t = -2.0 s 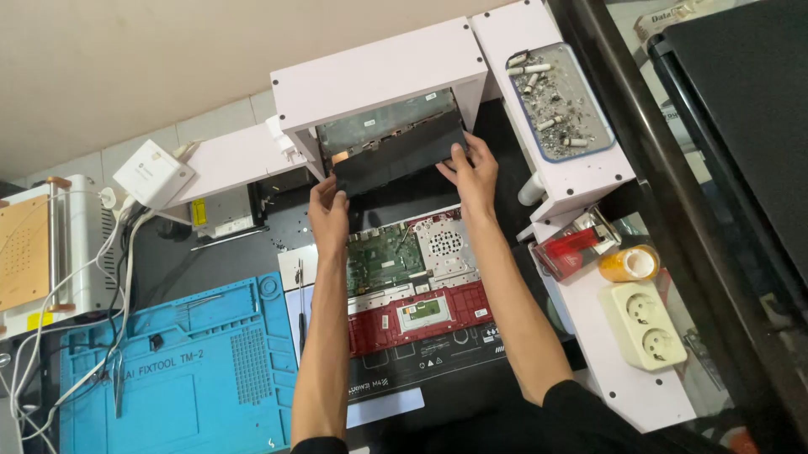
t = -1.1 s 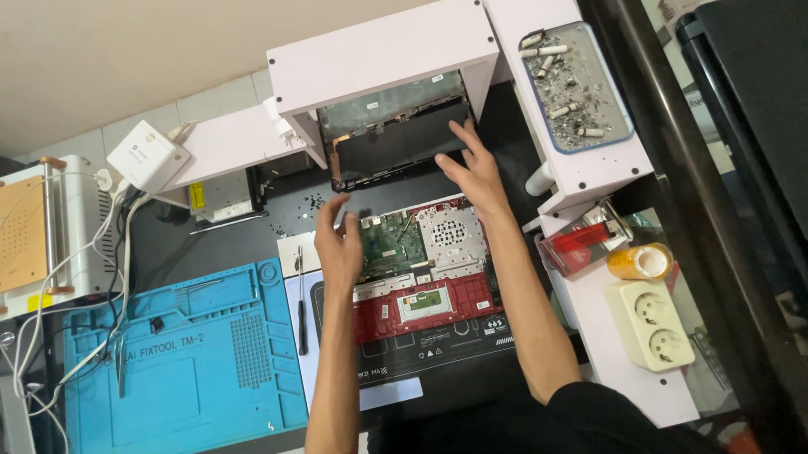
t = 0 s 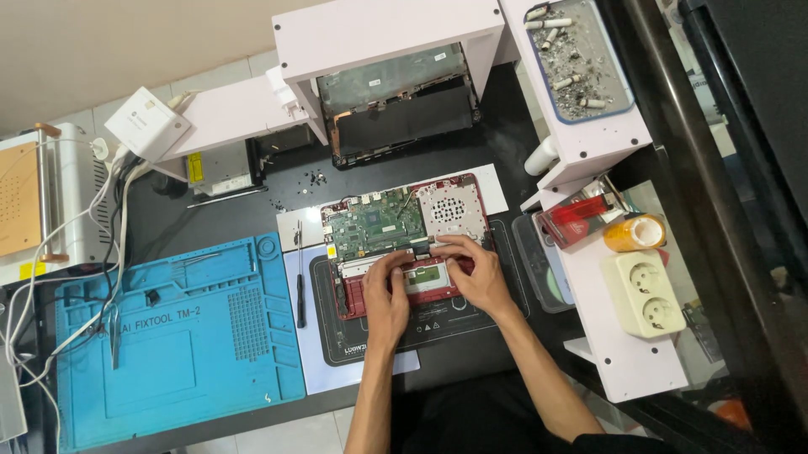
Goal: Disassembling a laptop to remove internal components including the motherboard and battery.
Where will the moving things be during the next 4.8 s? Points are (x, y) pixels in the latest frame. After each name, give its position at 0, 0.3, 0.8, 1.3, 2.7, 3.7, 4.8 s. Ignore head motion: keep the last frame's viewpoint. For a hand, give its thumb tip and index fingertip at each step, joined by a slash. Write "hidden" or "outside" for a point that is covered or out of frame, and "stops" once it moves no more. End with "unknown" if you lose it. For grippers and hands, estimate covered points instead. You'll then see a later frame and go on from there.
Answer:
small black screwdriver: (300, 293) (300, 293) (295, 284) (295, 295) (401, 255) (402, 245) (409, 240)
red laptop chassis with green motherboard: (408, 246) (408, 246) (408, 246) (408, 246) (402, 233) (405, 227) (411, 224)
left hand: (396, 269)/(403, 254) (385, 268)/(386, 254) (300, 293)/(295, 290) (298, 286)/(293, 284) (403, 264)/(401, 255) (395, 251)/(395, 251) (397, 247)/(404, 245)
right hand: (451, 261)/(441, 238) (445, 261)/(436, 239) (437, 270)/(434, 245) (438, 273)/(440, 257) (437, 292)/(440, 268) (434, 284)/(438, 263) (434, 284)/(438, 262)

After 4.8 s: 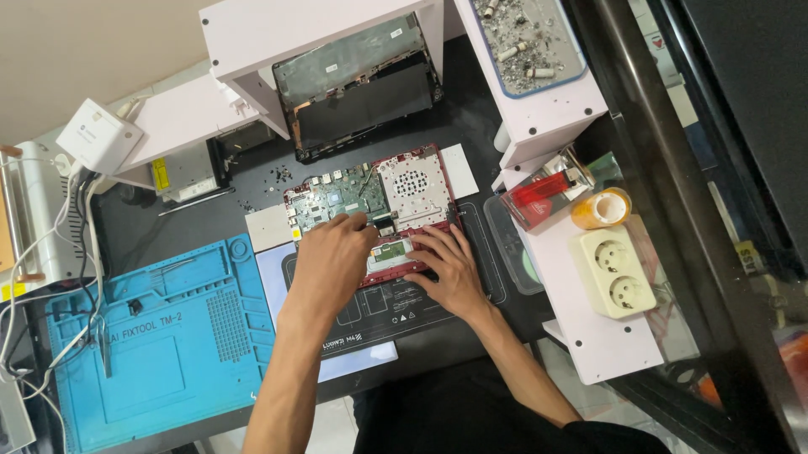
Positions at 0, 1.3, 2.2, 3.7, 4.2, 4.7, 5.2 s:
left hand: (358, 247)/(366, 244) (388, 241)/(394, 220) (381, 221)/(383, 213) (378, 234)/(383, 213) (377, 233)/(379, 211) (374, 241)/(382, 217) (372, 252)/(385, 220)

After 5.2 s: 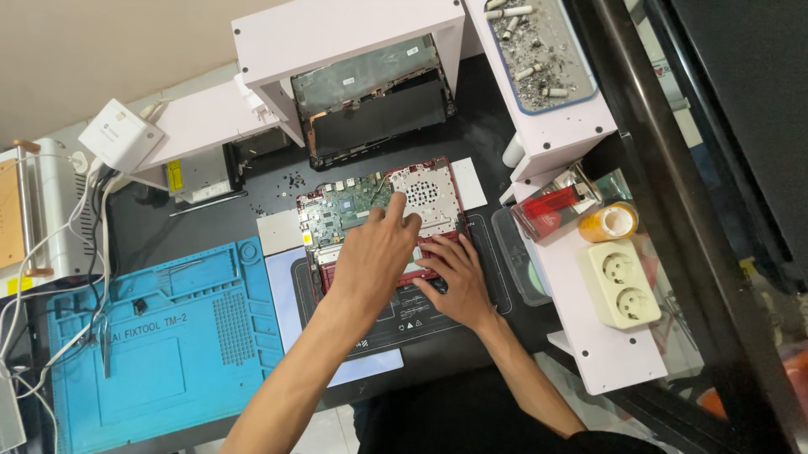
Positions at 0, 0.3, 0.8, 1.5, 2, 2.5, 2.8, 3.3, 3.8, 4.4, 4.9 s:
small black screwdriver: hidden hidden hidden hidden (395, 250) (387, 254) (389, 254) (369, 243) (375, 243) (380, 241) hidden
left hand: (384, 257)/(400, 226) (386, 248)/(394, 225) (382, 249)/(388, 235) (365, 245)/(371, 233) (382, 245)/(375, 235) (374, 251)/(369, 240) (378, 250)/(373, 240) (342, 247)/(352, 230) (351, 242)/(360, 225) (356, 241)/(366, 224) (358, 251)/(372, 233)
right hand: (417, 283)/(420, 263) (417, 279)/(421, 259) (421, 260)/(424, 246) (420, 262)/(424, 248) (421, 259)/(426, 249) (426, 258)/(426, 252) (424, 262)/(419, 253) (417, 267)/(416, 250) stops

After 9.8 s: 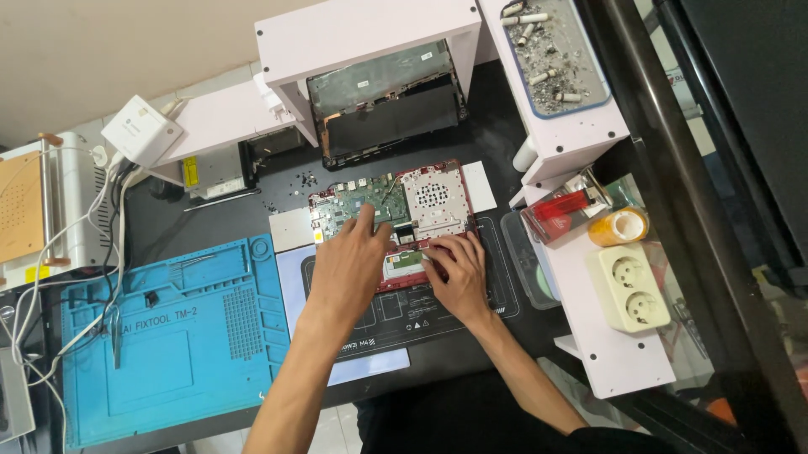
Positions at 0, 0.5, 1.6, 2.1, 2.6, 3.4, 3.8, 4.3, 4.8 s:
left hand: (382, 248)/(381, 235) (384, 251)/(379, 241) (341, 251)/(352, 233) (344, 251)/(354, 234) (348, 247)/(358, 229) (355, 239)/(363, 230) (350, 258)/(362, 235) (358, 246)/(353, 243) (356, 243)/(354, 247)

